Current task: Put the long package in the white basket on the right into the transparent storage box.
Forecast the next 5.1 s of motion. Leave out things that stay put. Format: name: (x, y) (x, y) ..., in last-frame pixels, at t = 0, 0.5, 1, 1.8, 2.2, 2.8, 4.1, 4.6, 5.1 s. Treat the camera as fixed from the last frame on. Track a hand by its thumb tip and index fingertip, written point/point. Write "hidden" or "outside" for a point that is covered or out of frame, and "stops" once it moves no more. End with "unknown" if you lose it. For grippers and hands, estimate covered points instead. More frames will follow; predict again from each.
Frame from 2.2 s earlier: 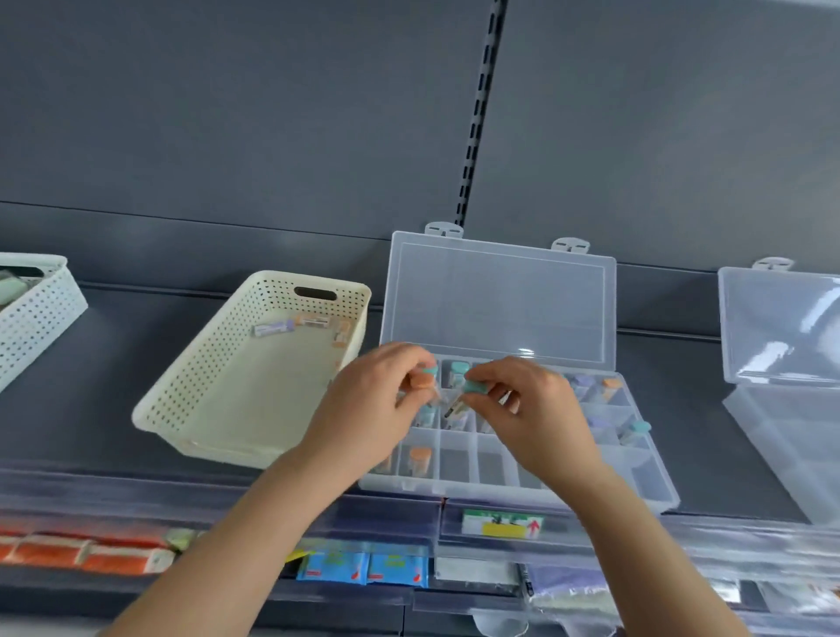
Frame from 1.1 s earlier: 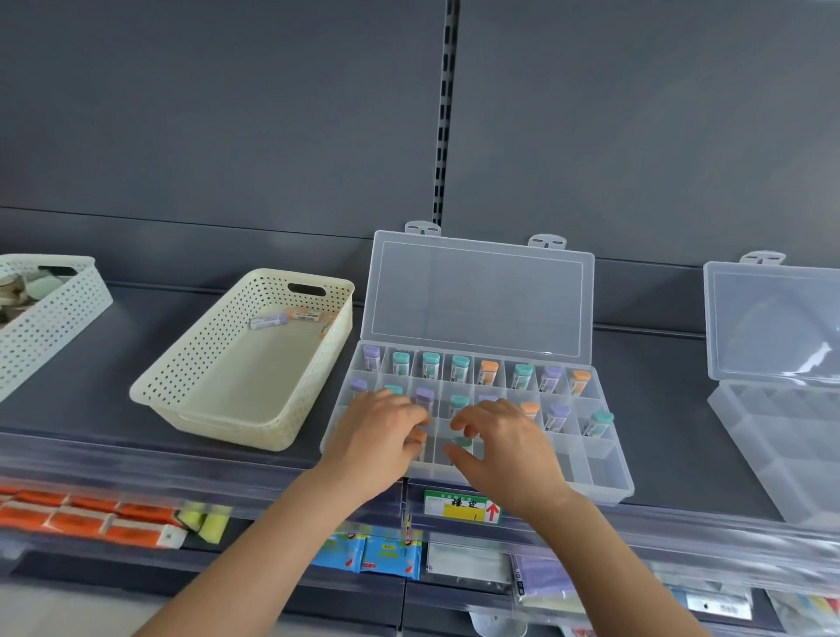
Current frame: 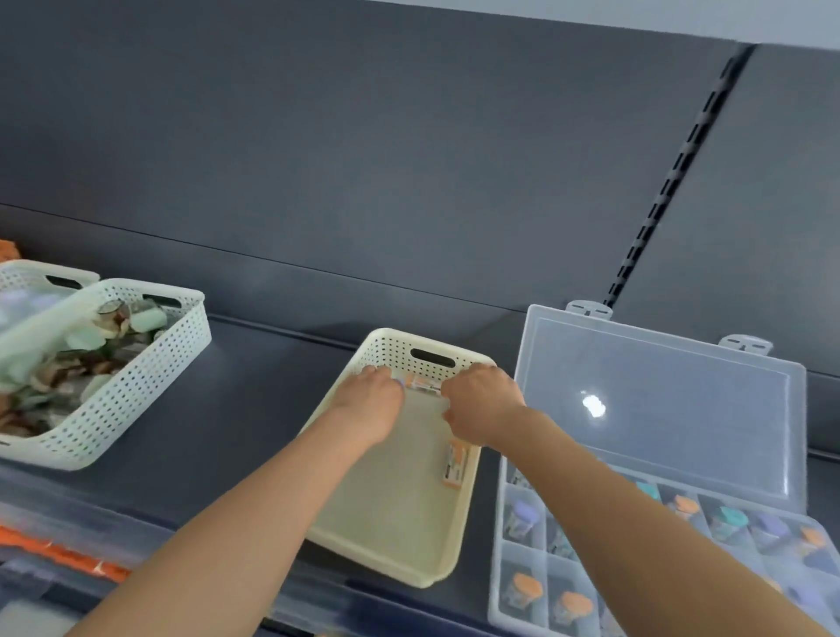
purple-capped long package: hidden hidden (421, 371) (777, 620) outside outside hidden hidden outside
orange-capped long package: (423, 384) (426, 383) (450, 369) (821, 623) outside outside hidden hidden outside
orange-capped long package: hidden (435, 392) (435, 392) (435, 392) (435, 392) (435, 392) (428, 386) (426, 380) (589, 454)
orange-capped long package: (455, 462) (455, 462) (455, 462) hidden hidden hidden (453, 463) (440, 423) (680, 497)
left hand: (374, 398)/(396, 381) (390, 392)/(404, 387) (421, 373)/(425, 365) (761, 610)/(770, 612) outside (754, 636)/(736, 613) (397, 379)/(409, 377) (421, 367)/(429, 372) (591, 453)/(602, 447)
right hand: (451, 405)/(450, 392) (462, 400)/(455, 389) (460, 375)/(461, 371) (788, 603)/(792, 589) outside/(783, 634) outside/(766, 620) (446, 477)/(456, 434) (438, 414)/(427, 404) (658, 480)/(663, 477)

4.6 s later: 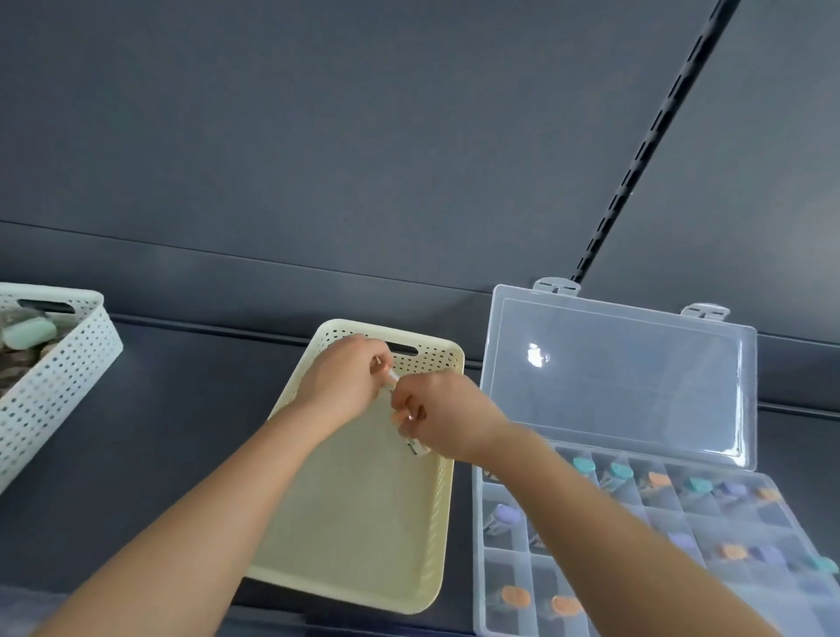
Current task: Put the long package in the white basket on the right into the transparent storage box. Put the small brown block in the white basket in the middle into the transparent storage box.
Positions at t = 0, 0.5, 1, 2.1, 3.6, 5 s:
orange-capped long package: (388, 377) (582, 459) outside outside hidden hidden
orange-capped long package: (411, 433) (667, 499) outside outside hidden hidden
white perforated basket of small blocks: (42, 374) (42, 374) (42, 374) (42, 374) (42, 374) (68, 397)
left hand: (382, 364)/(391, 369) (579, 456)/(591, 451) outside (839, 628)/(814, 592) outside outside
right hand: (406, 418)/(393, 408) (646, 476)/(652, 474) outside outside outside (51, 384)/(79, 373)

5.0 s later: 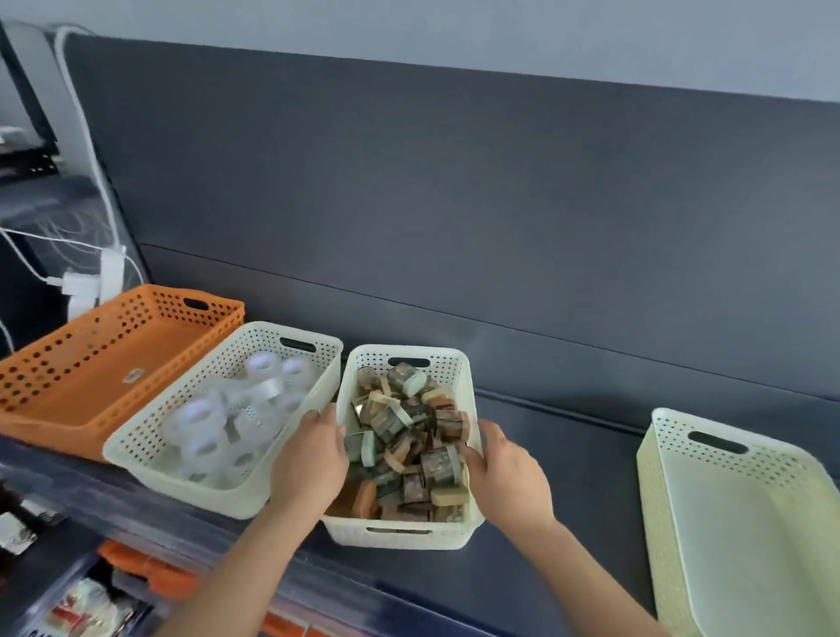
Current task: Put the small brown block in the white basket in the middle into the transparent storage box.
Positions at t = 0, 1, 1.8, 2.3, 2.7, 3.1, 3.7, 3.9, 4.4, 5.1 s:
white perforated basket of small blocks: (404, 444) (511, 486) outside outside outside outside outside outside outside outside
small green translucent block: (390, 420) (390, 420) (390, 420) (390, 420) (390, 420) (390, 420) (390, 420) (390, 420) (390, 420) outside
small green translucent block: (441, 465) (441, 465) (441, 465) (441, 465) (441, 465) (441, 465) (441, 465) (441, 465) (441, 465) outside
left hand: (338, 419)/(333, 402) (428, 427)/(433, 389) outside outside outside outside outside outside outside outside
right hand: (468, 441)/(473, 433) (623, 529)/(614, 489) unknown

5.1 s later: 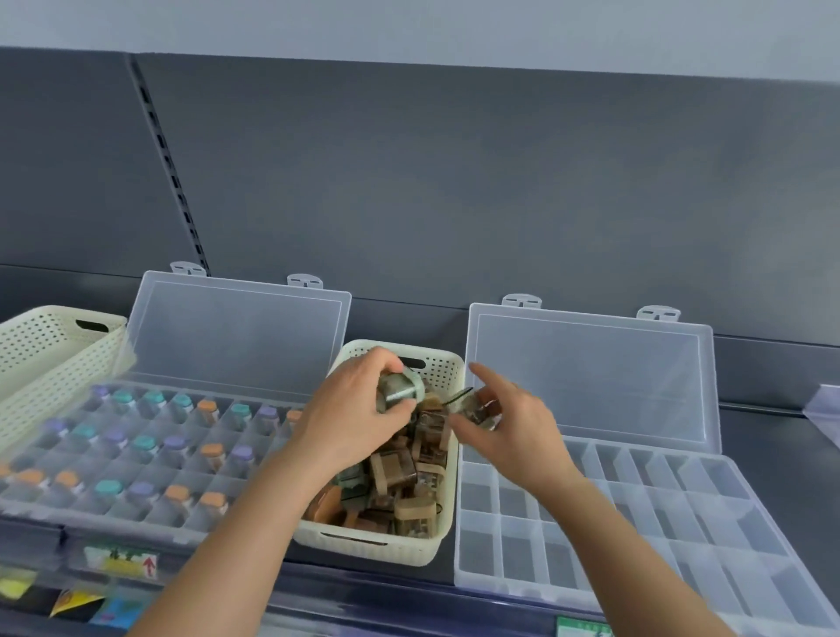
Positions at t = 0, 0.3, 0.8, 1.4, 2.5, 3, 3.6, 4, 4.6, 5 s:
small green translucent block: (400, 389) (458, 404) (484, 435) (485, 450) (479, 447) stops
small green translucent block: (470, 407) (513, 414) (519, 435) (513, 451) stops
small green translucent block: (346, 437) (346, 437) (346, 437) (346, 437) (358, 428) (343, 405) (401, 397) (529, 432) (577, 451) (572, 451)
small green translucent block: hidden hidden (356, 472) (356, 472) (356, 472) (342, 472) (446, 412) (581, 431) (617, 453) (607, 455)
left hand: (414, 398)/(407, 366) (478, 421)/(470, 379) (498, 437)/(503, 396) (493, 445)/(494, 430) (349, 439)/(367, 403) (355, 415)/(347, 367) (416, 397)/(418, 365) (525, 423)/(535, 379) (565, 455)/(562, 421) (557, 452)/(556, 432)
right hand: (448, 416)/(463, 365) (500, 425)/(509, 389) (513, 441)/(514, 407) (509, 451)/(509, 435) (366, 479)/(370, 462) (356, 479)/(338, 458) (457, 434)/(448, 386) (563, 444)/(568, 399) (574, 463)/(578, 440) (580, 457)/(577, 443)

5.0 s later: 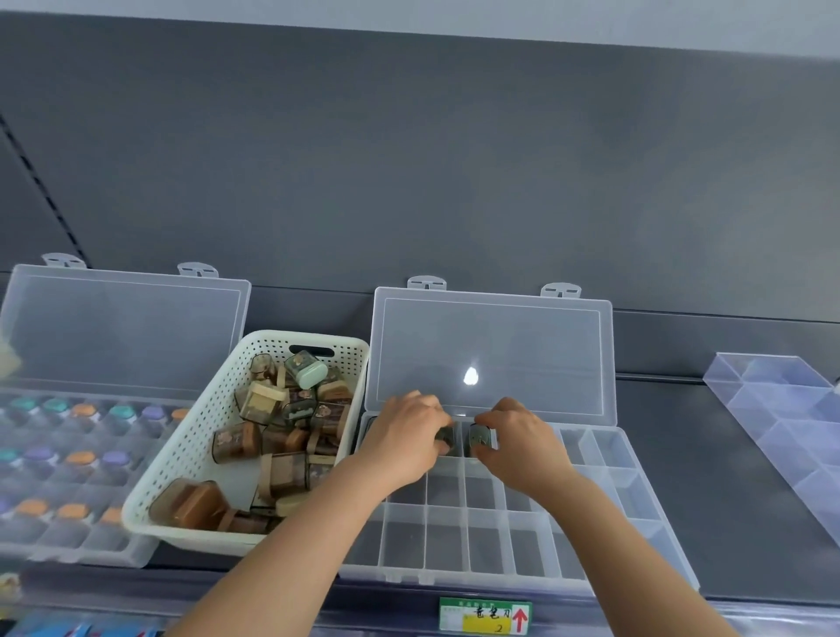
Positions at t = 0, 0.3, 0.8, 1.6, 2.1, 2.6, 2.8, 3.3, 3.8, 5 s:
small green translucent block: (445, 436) (424, 439) stops
small green translucent block: (479, 437) (457, 443) stops
small brown translucent block: (199, 506) (199, 506) (214, 505) (282, 458) (351, 449) (372, 462) (365, 465) (366, 479) (367, 474) (367, 471)
small brown translucent block: (282, 475) (282, 475) (272, 476) (334, 445) (402, 448) (415, 472) (412, 472) (408, 480) (403, 477) (398, 481)
small brown translucent block: (171, 502) (171, 502) (171, 502) (171, 502) (171, 502) (171, 502) (171, 502) (171, 502) (171, 502) (207, 451)
left hand: (453, 435)/(455, 414) (419, 421)/(421, 395) (189, 495)/(206, 498) (313, 462)/(311, 434) (367, 472)/(368, 421) (391, 471)/(389, 424) (382, 475)/(381, 432) (382, 482)/(383, 449) (385, 477)/(383, 440) (229, 466)/(238, 421)
right hand: (476, 437)/(477, 424) (424, 423)/(425, 396) (278, 480)/(278, 453) (319, 463)/(331, 417) (385, 463)/(402, 415) (389, 485)/(401, 452) (388, 483)/(398, 451) (396, 474)/(398, 458) (376, 480)/(397, 449) (242, 494)/(268, 484)

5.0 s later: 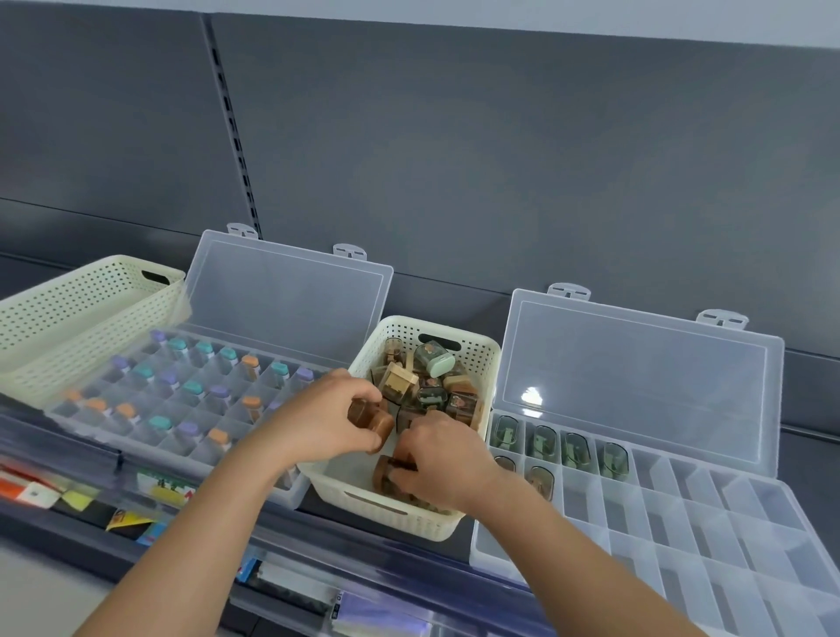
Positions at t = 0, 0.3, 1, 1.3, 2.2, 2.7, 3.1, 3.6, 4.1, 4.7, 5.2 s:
small brown translucent block: (370, 416) (357, 399) (336, 389) (330, 395) (569, 446) (633, 485) (625, 502) (608, 501) (608, 501) hidden hidden
small brown translucent block: (390, 477) (390, 480) (346, 471) (336, 457) (632, 454) (684, 511) (673, 515) (646, 507) (646, 507) (646, 507) hidden
small tan translucent block: hidden hidden hidden hidden (403, 450) (403, 450) (403, 450) (403, 450) (409, 443) (423, 411) (491, 461)
small tan translucent block: hidden hidden hidden hidden hidden (436, 487) (436, 487) (434, 485) (431, 482) (468, 420) (538, 480)
left hand: (382, 435)/(388, 394) (384, 413)/(374, 379) (348, 389)/(349, 355) (345, 395)/(344, 359) (568, 468)/(562, 410) (624, 510)/(604, 454) (611, 517)/(596, 464) (559, 462)/(557, 425) (417, 459)/(391, 463) (432, 413)/(438, 388) (507, 474)/(515, 419)
right hand: (389, 463)/(406, 459) (387, 478)/(395, 466) (376, 473)/(346, 438) (345, 475)/(349, 441) (590, 462)/(600, 415) (621, 509)/(620, 456) (611, 501)/(608, 474) (571, 476)/(567, 436) (429, 475)/(428, 457) (468, 427)/(462, 369) (534, 478)/(523, 430)

